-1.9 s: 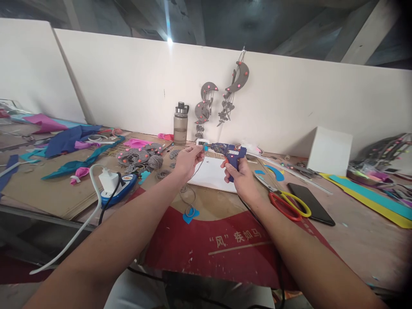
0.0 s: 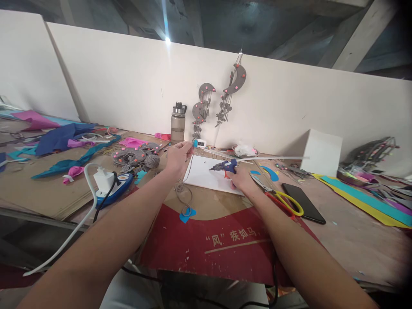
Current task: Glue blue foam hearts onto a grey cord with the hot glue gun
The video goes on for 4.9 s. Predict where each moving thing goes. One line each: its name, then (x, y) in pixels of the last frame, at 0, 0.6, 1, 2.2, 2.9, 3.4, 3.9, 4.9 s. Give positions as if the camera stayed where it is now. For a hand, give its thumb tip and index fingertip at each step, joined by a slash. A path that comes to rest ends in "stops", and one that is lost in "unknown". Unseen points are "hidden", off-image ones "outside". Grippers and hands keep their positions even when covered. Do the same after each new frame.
small blue foam heart: (195, 143) (192, 137) (193, 130) (213, 152) (215, 155) (215, 156) (214, 163) (214, 164)
grey cord: (182, 189) (182, 190) (184, 185) (211, 198) (210, 196) (211, 195) (209, 197) (194, 197)
left hand: (194, 143)/(192, 147) (190, 137)/(189, 141) (189, 129)/(189, 135) (208, 152)/(208, 154) (213, 154)/(212, 156) (214, 155)/(214, 157) (216, 161)/(212, 164) (215, 160)/(213, 163)
right hand: (226, 170)/(229, 174) (214, 172)/(212, 170) (181, 158)/(184, 148) (213, 157)/(219, 154) (218, 155)/(219, 160) (218, 155)/(218, 156) (217, 163)/(215, 167) (216, 162)/(217, 166)

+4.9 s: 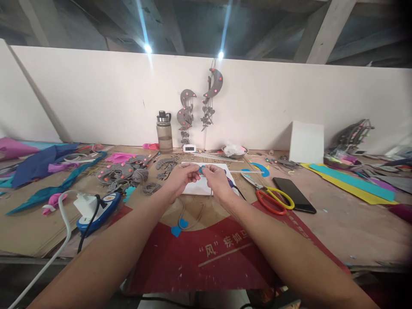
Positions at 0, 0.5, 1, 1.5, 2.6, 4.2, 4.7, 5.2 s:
blue hot glue gun: (210, 180) (210, 180) (210, 180) (210, 180) (210, 180) (210, 180) (215, 176) (219, 169)
small blue foam heart: (201, 171) (205, 168) (202, 167) (204, 163) (200, 164) (198, 163) (192, 164) (192, 174)
grey cord: (185, 208) (202, 205) (199, 205) (202, 200) (200, 202) (202, 201) (200, 199) (203, 202)
left hand: (202, 167)/(201, 171) (205, 165)/(203, 167) (201, 164)/(202, 168) (202, 164)/(202, 164) (200, 166)/(201, 168) (197, 163)/(195, 164) (192, 163)/(190, 163) (193, 173)/(190, 174)
right hand: (203, 169)/(205, 172) (204, 164)/(207, 170) (203, 166)/(204, 170) (205, 164)/(209, 161) (203, 167)/(204, 168) (206, 162)/(208, 163) (222, 181)/(225, 180) (223, 177)/(224, 177)

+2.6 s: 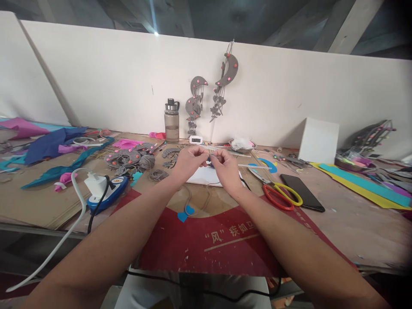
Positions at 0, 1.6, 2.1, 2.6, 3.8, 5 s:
blue hot glue gun: hidden (219, 166) (223, 167) (228, 160) (216, 158) (216, 158)
small blue foam heart: (209, 154) (207, 153) (199, 153) (198, 165) (196, 156) (197, 156)
left hand: (208, 155)/(209, 158) (205, 152)/(204, 153) (199, 153)/(198, 153) (199, 164)/(196, 164) (197, 155)/(193, 156) (198, 155)/(195, 156)
right hand: (212, 156)/(212, 158) (215, 151)/(216, 153) (228, 173)/(231, 173) (230, 169)/(230, 169) (214, 168)/(214, 162) (215, 169)/(215, 160)

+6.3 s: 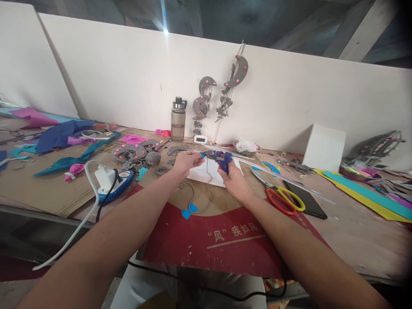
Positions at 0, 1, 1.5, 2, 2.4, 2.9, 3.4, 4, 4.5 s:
blue hot glue gun: (222, 159) (222, 158) (222, 159) (235, 161) (229, 166) hidden hidden hidden hidden
small blue foam heart: (203, 155) (203, 155) (203, 156) (207, 154) (213, 156) (212, 157) (215, 161) (214, 162) (218, 163)
left hand: (203, 154)/(200, 155) (204, 154)/(201, 155) (204, 154)/(201, 155) (206, 154)/(204, 154) (212, 156)/(211, 156) (214, 156)/(213, 156) (214, 160)/(215, 160) (212, 161)/(213, 162) (211, 156)/(211, 159)
right hand: (221, 169)/(220, 159) (221, 169)/(220, 161) (220, 169)/(220, 163) (229, 167)/(233, 173) (230, 160)/(231, 159) (217, 156)/(215, 155) (219, 160)/(217, 162) (218, 161)/(217, 164) (219, 160)/(221, 164)

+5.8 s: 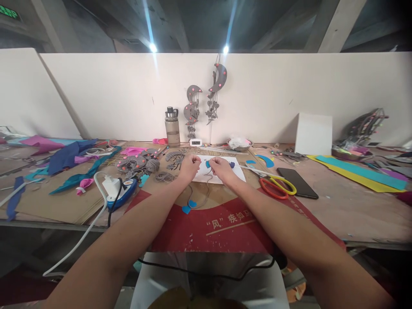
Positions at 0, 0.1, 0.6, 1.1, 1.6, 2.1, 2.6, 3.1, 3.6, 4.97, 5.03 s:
left hand: (199, 163)/(201, 162) (198, 163)/(201, 163) (196, 161)/(200, 164) (199, 156)/(199, 161) (204, 160)/(205, 161) (206, 161)/(209, 161) (206, 163)/(208, 164) (204, 160)/(205, 161) (208, 158)/(209, 160) (207, 160)/(206, 162) (205, 160)/(205, 162)

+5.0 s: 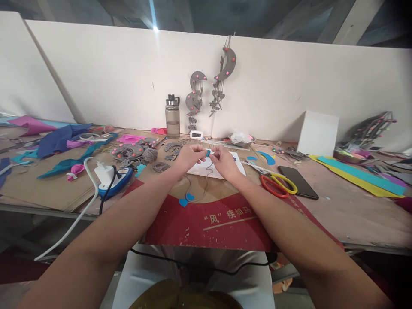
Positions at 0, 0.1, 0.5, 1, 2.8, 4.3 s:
blue hot glue gun: (230, 159) (230, 159) (230, 159) (230, 159) (227, 147) (218, 153)
small blue foam heart: (209, 153) (208, 153) (205, 151) (177, 137) (197, 152) (199, 152)
grey cord: (207, 178) (207, 178) (208, 176) (207, 176) (198, 198) (196, 197)
left hand: (208, 153)/(207, 155) (206, 153)/(206, 155) (205, 150)/(204, 152) (177, 137)/(176, 138) (200, 153)/(196, 153) (200, 152)/(197, 153)
right hand: (211, 156)/(211, 153) (212, 156)/(211, 156) (210, 153)/(211, 155) (215, 140)/(214, 147) (224, 158)/(226, 151) (216, 162)/(217, 157)

